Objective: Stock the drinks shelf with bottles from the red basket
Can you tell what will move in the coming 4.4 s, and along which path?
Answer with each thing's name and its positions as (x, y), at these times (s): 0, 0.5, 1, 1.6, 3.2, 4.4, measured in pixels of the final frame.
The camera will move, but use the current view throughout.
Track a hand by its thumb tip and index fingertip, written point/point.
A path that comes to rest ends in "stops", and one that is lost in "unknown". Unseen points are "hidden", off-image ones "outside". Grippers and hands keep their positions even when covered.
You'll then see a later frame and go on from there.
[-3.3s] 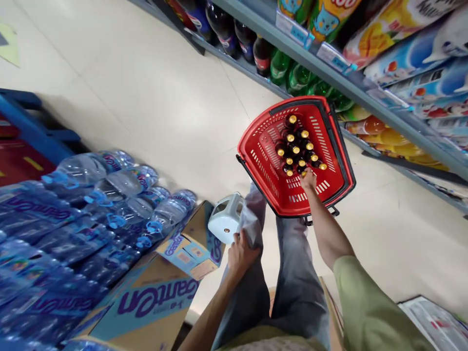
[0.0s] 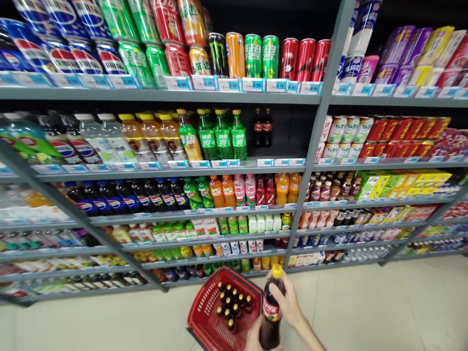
yellow-capped Coca-Cola bottle: (271, 309) (271, 275) (266, 257) (268, 260) (265, 264) (269, 265)
left hand: (282, 348)/(272, 317) (269, 312)/(266, 293) (265, 295)/(266, 283) (265, 292)/(262, 271) (244, 279)/(259, 297) (266, 294)/(261, 276)
right hand: (270, 284)/(267, 282) (271, 277)/(264, 267) (276, 254)/(255, 262) (276, 228)/(275, 227) (288, 222)/(275, 219) (275, 231)/(281, 237)

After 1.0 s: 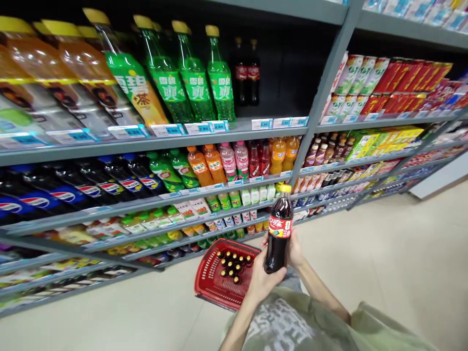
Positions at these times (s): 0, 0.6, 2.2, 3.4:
left hand: (285, 267)/(280, 254) (280, 262)/(272, 243) (257, 256)/(274, 267) (280, 262)/(269, 247)
right hand: (294, 227)/(268, 239) (289, 200)/(284, 199) (301, 192)/(283, 190) (284, 203)/(289, 208)

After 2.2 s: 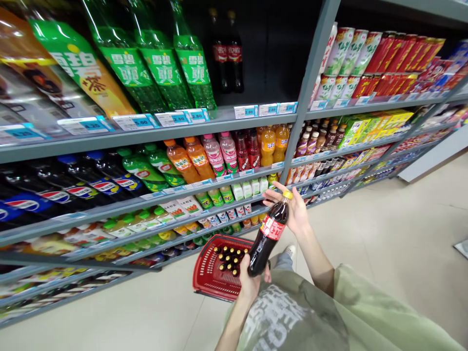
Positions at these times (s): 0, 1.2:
left hand: (248, 254)/(267, 263) (273, 257)/(262, 243)
right hand: (291, 185)/(273, 184) (274, 197)/(280, 202)

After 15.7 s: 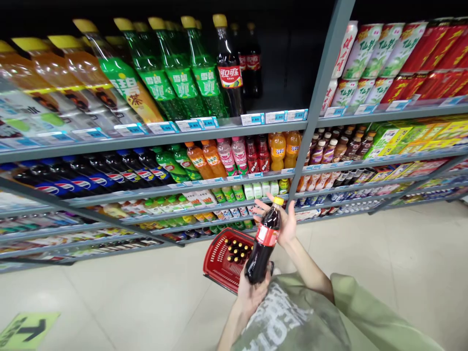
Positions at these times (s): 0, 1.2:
left hand: (256, 258)/(270, 265) (262, 267)/(254, 255)

